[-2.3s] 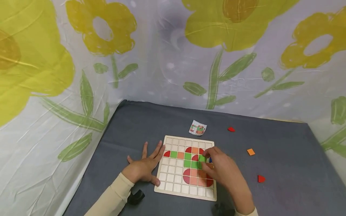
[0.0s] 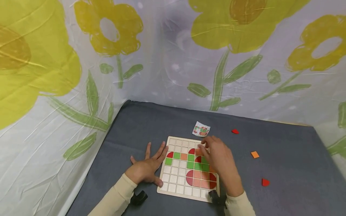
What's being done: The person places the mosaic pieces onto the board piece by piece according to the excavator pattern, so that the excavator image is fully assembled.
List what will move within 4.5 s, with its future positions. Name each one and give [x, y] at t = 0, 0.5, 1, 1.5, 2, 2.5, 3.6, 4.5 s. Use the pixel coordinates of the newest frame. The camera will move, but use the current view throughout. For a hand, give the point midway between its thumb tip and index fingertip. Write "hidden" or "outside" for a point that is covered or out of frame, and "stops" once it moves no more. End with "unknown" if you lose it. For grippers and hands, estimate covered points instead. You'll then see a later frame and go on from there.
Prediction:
orange square tile: [255, 155] [255, 154] [254, 154] [245, 154] [199, 152] [166, 167] stops
right hand: [196, 146] [247, 152] [247, 153] [236, 151] [192, 152] [162, 168] [165, 163] [232, 132]

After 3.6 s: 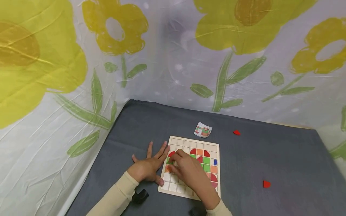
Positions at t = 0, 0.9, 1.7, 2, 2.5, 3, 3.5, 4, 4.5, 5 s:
red quarter-circle tile: [237, 133] [237, 132] [236, 135] [235, 137] [208, 142] [174, 170] [168, 176] stops
right hand: [166, 163] [233, 134] [231, 135] [230, 138] [203, 145] [171, 171] [165, 178] [163, 177] [161, 176] [171, 171]

